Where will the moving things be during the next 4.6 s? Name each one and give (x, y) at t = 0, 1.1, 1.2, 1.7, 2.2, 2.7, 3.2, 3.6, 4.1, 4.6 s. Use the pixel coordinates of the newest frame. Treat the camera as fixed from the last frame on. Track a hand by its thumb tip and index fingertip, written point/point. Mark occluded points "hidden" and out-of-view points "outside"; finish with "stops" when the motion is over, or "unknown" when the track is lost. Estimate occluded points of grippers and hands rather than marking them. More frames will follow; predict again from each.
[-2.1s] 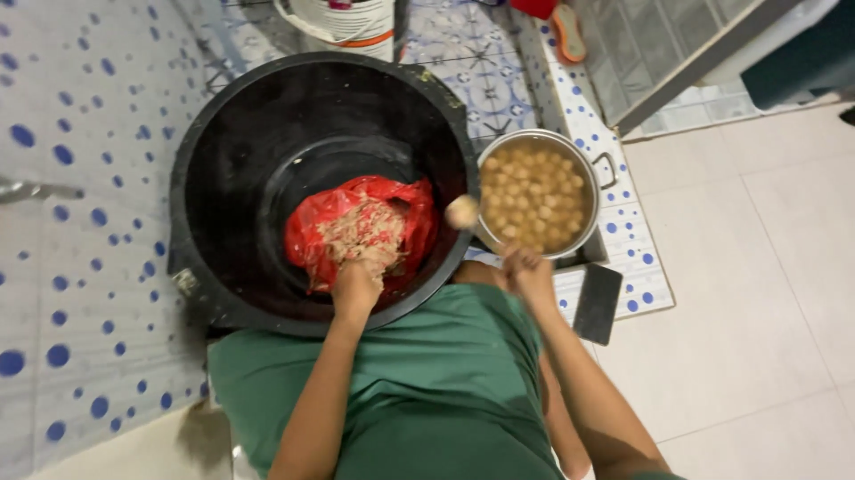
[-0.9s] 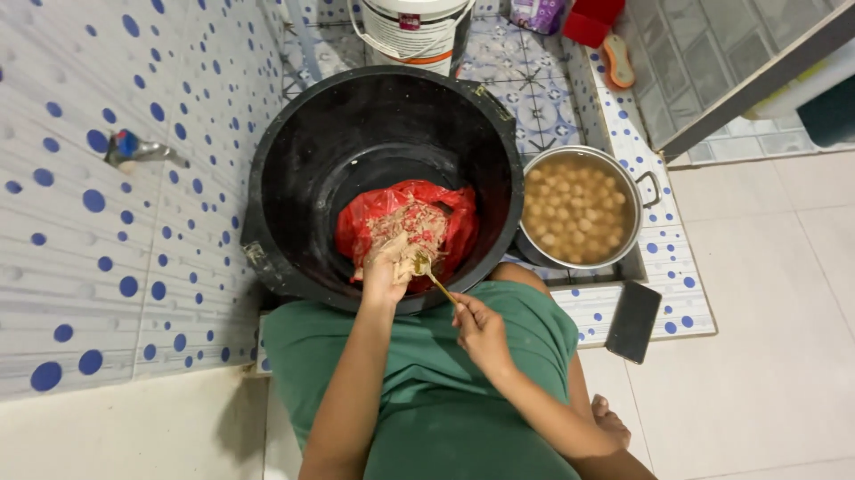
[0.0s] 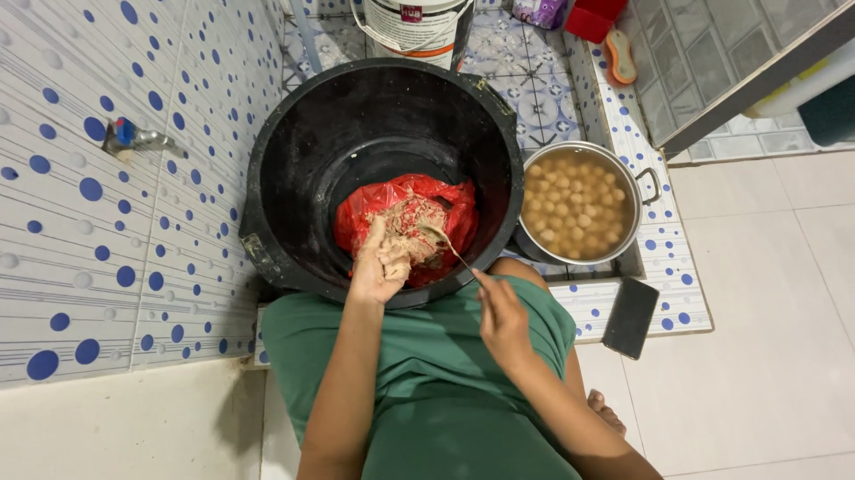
gold metal spoon: (449, 247) (427, 267) (428, 258) (422, 265) (441, 274) (429, 251) (448, 184) stops
pale meat paste: (406, 233) (404, 230) (403, 229) (403, 227) (405, 225) (402, 221) (409, 218) (408, 228) (407, 214) (405, 227)
left hand: (375, 217)/(382, 251) (394, 224)/(402, 234) (388, 223)/(398, 232) (364, 216)/(409, 211) (415, 251)/(400, 216) (405, 214)/(420, 235) (408, 189)/(404, 201) (405, 251)/(402, 240) (429, 244)/(423, 235) (421, 255)/(422, 236)
right hand: (485, 293)/(474, 273) (471, 296)/(454, 283) (477, 289)/(456, 274) (456, 314)/(439, 290) (476, 294)/(465, 285) (478, 272)/(458, 262) (481, 211)/(467, 198) (471, 215)/(462, 196) stops

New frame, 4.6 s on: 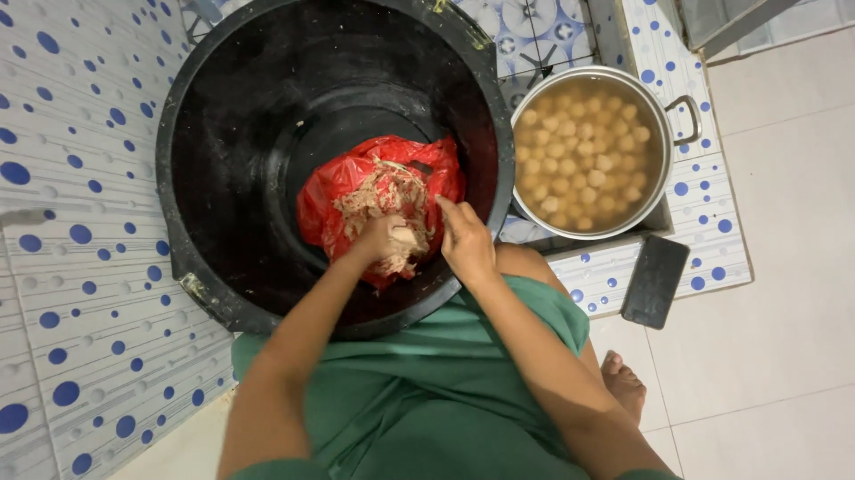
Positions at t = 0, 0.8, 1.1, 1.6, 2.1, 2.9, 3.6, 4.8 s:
pale meat paste: (385, 217) (386, 209) (387, 206) (386, 224) (382, 223) (366, 205) (368, 207) (376, 222)
left hand: (409, 248)/(407, 223) (387, 241)/(374, 207) (395, 231)/(395, 222) (388, 230)/(391, 203) (371, 238)/(377, 216) (352, 190)/(349, 175) (384, 211)/(388, 196) (396, 235)/(393, 213)

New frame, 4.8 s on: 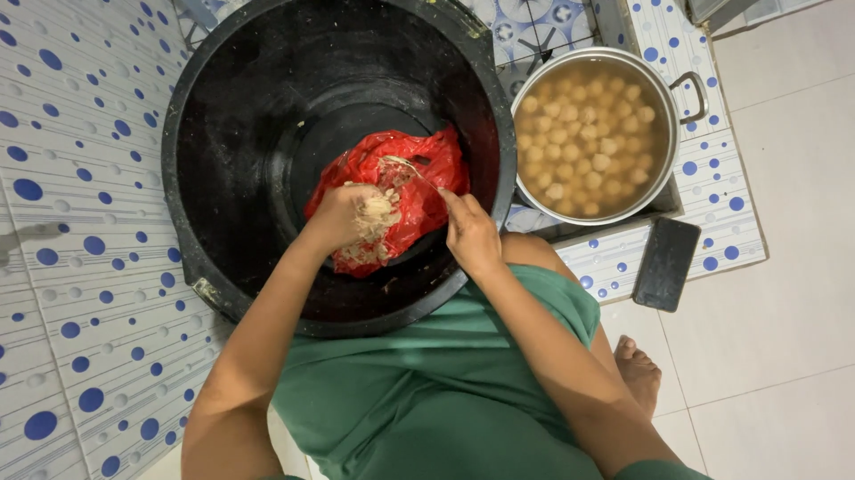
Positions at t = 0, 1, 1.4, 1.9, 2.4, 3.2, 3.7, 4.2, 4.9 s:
pale meat paste: (371, 219) (390, 229) (391, 229) (376, 221) (375, 218) (376, 218) (321, 260) (344, 280) (359, 314)
left hand: (393, 231)/(388, 209) (400, 263)/(391, 258) (406, 276)/(395, 249) (374, 221)/(368, 208) (380, 211)/(368, 201) (371, 202)/(361, 192) (272, 248)/(303, 245) (332, 259)/(330, 248) (390, 303)/(371, 287)

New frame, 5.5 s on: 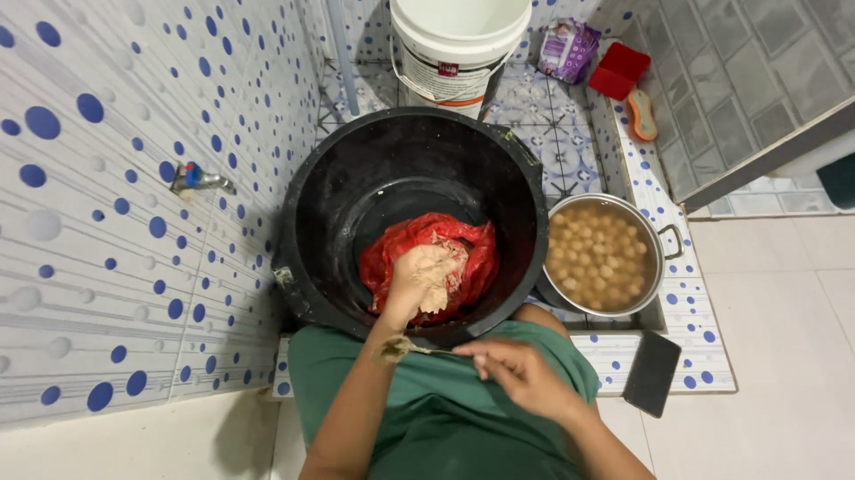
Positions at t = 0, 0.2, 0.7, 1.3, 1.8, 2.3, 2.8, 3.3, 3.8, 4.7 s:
gold metal spoon: (425, 351) (489, 270) (521, 247) (503, 246) (493, 235) (489, 235) (471, 241) (489, 278) (644, 289) (654, 278)
pale meat paste: (436, 273) (435, 283) (445, 269) (445, 262) (445, 267) (445, 259) (448, 265) (450, 253) (453, 265) (452, 265)
pale meatball: hidden hidden hidden hidden (436, 254) (437, 253) (439, 253) (469, 263) (631, 275) hidden
left hand: (453, 263)/(448, 254) (446, 263)/(436, 266) (471, 264)/(460, 248) (465, 251)/(458, 243) (464, 271)/(453, 261) (467, 250)/(459, 237) (465, 257)/(455, 264) (457, 269)/(456, 261) (460, 276)/(455, 269) (449, 267)/(444, 270)
right hand: (490, 350)/(489, 371) (525, 309)/(519, 320) (535, 283)/(529, 267) (524, 281)/(515, 264) (523, 270)/(510, 252) (521, 275)/(507, 255) (506, 274)/(492, 261) (524, 299)/(514, 291) (653, 304)/(649, 294) (665, 305)/(664, 294)

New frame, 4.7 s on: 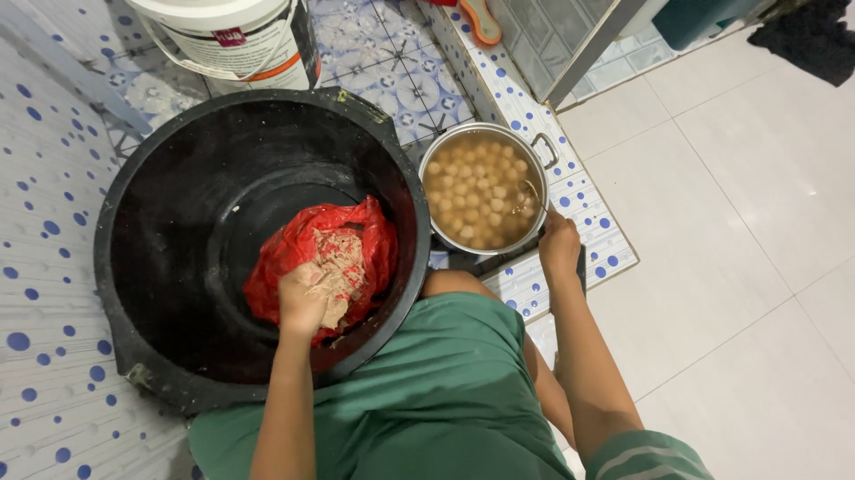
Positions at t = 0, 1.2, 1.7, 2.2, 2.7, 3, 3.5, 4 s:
gold metal spoon: (537, 201) (383, 307) (481, 228) (492, 214) (487, 216) (443, 220) (370, 271) (366, 266)
pale meat paste: (334, 273) (327, 292) (335, 292) (327, 298) (320, 296) (317, 294) (311, 300) (307, 304)
pale meatball: hidden (351, 303) (465, 215) hidden hidden hidden hidden hidden
left hand: (332, 276)/(328, 282) (292, 289)/(291, 284) (312, 299)/(308, 312) (316, 293)/(313, 295) (310, 276)/(308, 278) (325, 279)/(315, 294) (331, 282)/(309, 266) (304, 280)/(315, 283)
right hand: (554, 225)/(550, 213) (425, 316)/(413, 314) (500, 243)/(495, 237) (510, 240)/(504, 227) (506, 238)/(500, 235) (470, 244)/(462, 245) (407, 290)/(395, 281) (404, 289)/(393, 280)

